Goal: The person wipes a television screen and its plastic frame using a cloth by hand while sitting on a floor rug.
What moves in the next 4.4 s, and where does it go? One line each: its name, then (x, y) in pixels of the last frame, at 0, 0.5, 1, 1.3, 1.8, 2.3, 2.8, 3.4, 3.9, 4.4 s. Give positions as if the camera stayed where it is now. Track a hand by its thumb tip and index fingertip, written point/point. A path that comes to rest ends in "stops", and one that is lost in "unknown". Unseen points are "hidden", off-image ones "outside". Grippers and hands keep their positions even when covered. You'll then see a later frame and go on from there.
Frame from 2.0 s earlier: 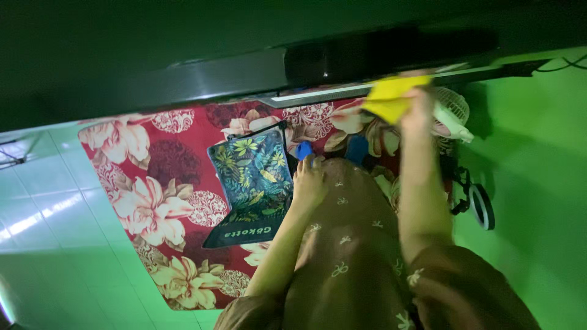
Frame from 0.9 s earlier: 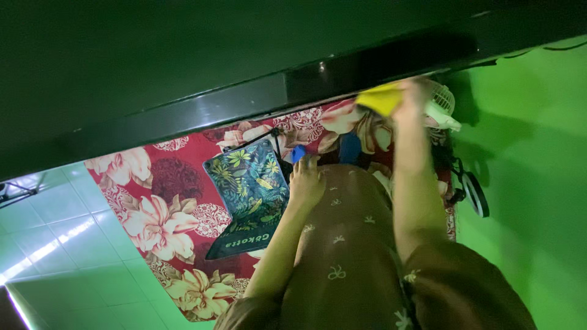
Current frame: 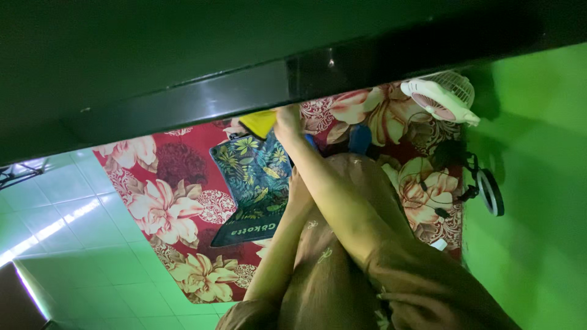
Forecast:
yellow cleaning cloth: (260, 123) (433, 72) (298, 113) (404, 90) (309, 110) (525, 56) (416, 67) (396, 72) (397, 63) (383, 69)
right hand: (276, 95)/(277, 89) (430, 69)/(446, 54) (309, 105)/(319, 96) (423, 68)/(431, 60) (318, 111)/(323, 98) (481, 72)/(528, 59) (400, 82)/(416, 64) (381, 82)/(368, 70) (379, 81)/(365, 76) (358, 89)/(336, 84)

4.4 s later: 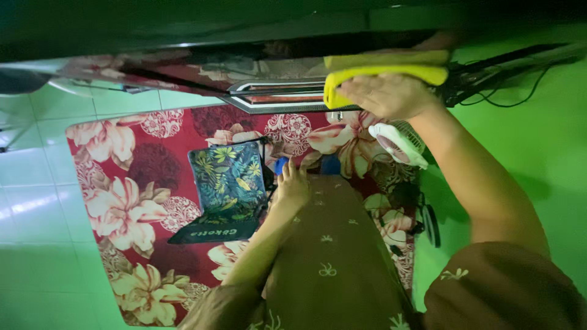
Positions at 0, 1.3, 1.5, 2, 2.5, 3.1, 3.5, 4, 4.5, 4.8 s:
yellow cleaning cloth: (383, 77) (357, 87) (363, 65) (359, 92) (309, 88) (273, 74) (283, 83) (296, 95) (278, 70) (305, 93)
left hand: (307, 184)/(301, 160) (305, 185)/(297, 167) (296, 184)/(283, 163) (313, 191)/(304, 166) (302, 193)/(299, 168) (299, 193)/(291, 172) (297, 196)/(290, 173) (298, 197)/(290, 172) (299, 191)/(295, 170) (300, 196)/(292, 176)
right hand: (359, 93)/(342, 83) (344, 99)/(327, 90) (346, 81)/(327, 71) (345, 98)/(330, 90) (304, 100)/(285, 90) (265, 95)/(244, 80) (275, 99)/(254, 87) (287, 108)/(270, 95) (267, 92)/(248, 77) (297, 103)/(277, 92)

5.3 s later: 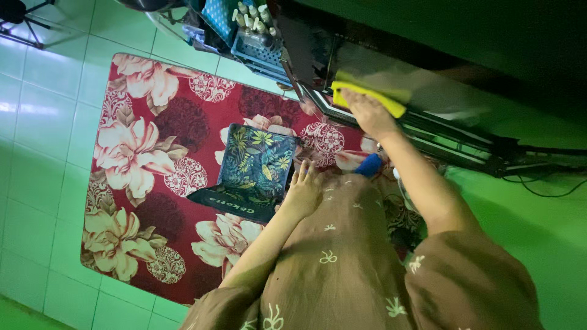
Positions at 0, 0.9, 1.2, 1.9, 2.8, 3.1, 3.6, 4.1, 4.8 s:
yellow cleaning cloth: (369, 97) (398, 109) (453, 88) (497, 94) (454, 120) (415, 125) (417, 106) (461, 87) (491, 101)
left hand: (321, 194)/(322, 172) (318, 197)/(315, 174) (315, 196)/(313, 173) (315, 199)/(316, 179) (319, 196)/(323, 175) (321, 196)/(325, 175) (340, 199)/(343, 178) stops
right hand: (359, 108)/(347, 90) (388, 118)/(376, 102) (434, 97)/(428, 85) (449, 109)/(459, 97) (430, 121)/(421, 109) (410, 134)/(400, 116) (407, 114)/(395, 98) (450, 97)/(437, 79) (475, 111)/(468, 93)

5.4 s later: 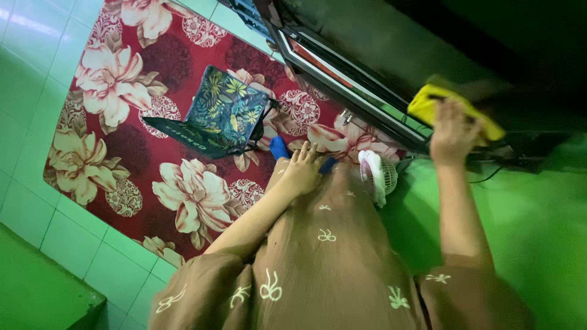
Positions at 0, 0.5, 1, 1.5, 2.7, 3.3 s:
yellow cleaning cloth: (453, 111) (420, 126) (461, 102) (439, 87) (400, 91) (397, 105)
left hand: (320, 178)/(324, 155) (319, 178)/(324, 155) (316, 179)/(320, 157) (313, 182)/(316, 160) (312, 180)/(312, 157) (303, 174)/(307, 152)
right hand: (448, 119)/(444, 99) (412, 130)/(410, 112) (444, 108)/(455, 91) (439, 98)/(437, 81) (394, 99)/(387, 79) (390, 108)/(382, 87)

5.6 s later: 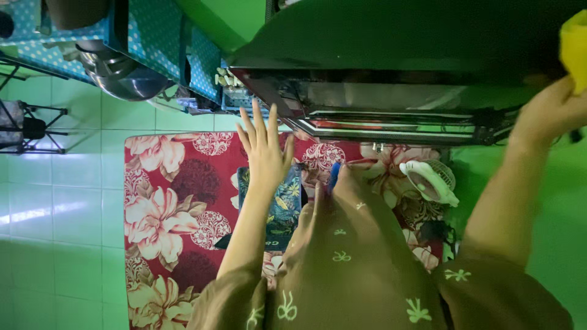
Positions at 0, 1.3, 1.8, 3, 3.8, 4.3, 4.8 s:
yellow cleaning cloth: (574, 50) outside (380, 155) (334, 109) (362, 115) (371, 116) (452, 133)
left hand: (291, 135)/(271, 106) (320, 125)/(303, 100) (332, 153)/(355, 125) (305, 126)/(295, 79) (362, 123)/(370, 101) (343, 124)/(346, 110) (340, 123)/(336, 111)
right hand: (571, 72)/outside outside (349, 179)/(369, 149) (319, 123)/(340, 105) (387, 100)/(414, 89) (348, 118)/(365, 110) (440, 129)/(453, 123)

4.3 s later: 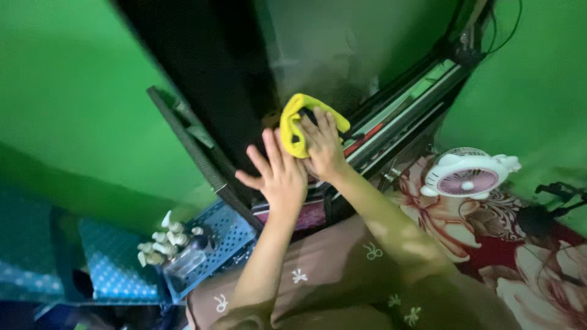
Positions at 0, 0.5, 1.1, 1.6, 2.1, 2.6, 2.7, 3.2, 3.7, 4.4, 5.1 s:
yellow cleaning cloth: (309, 122) (385, 70) (430, 47) (439, 40) (365, 104) (359, 101) (324, 125) (311, 136) (304, 126) (306, 133) (306, 131)
left hand: (292, 150)/(275, 128) (298, 167)/(278, 153) (306, 165)/(286, 153) (310, 177)/(283, 170) (309, 186)/(279, 178) (309, 187)/(277, 180) (309, 189)/(277, 181) (302, 182)/(275, 169) (277, 155)/(254, 123) (278, 160)/(249, 119) (279, 157)/(248, 120)
right hand: (295, 148)/(296, 120) (372, 75)/(376, 68) (430, 43)/(419, 47) (438, 34)/(445, 26) (361, 109)/(369, 101) (374, 104)/(373, 86) (328, 134)/(342, 107) (305, 154)/(311, 127) (294, 145)/(288, 104) (282, 156)/(278, 111) (282, 150)/(276, 106)

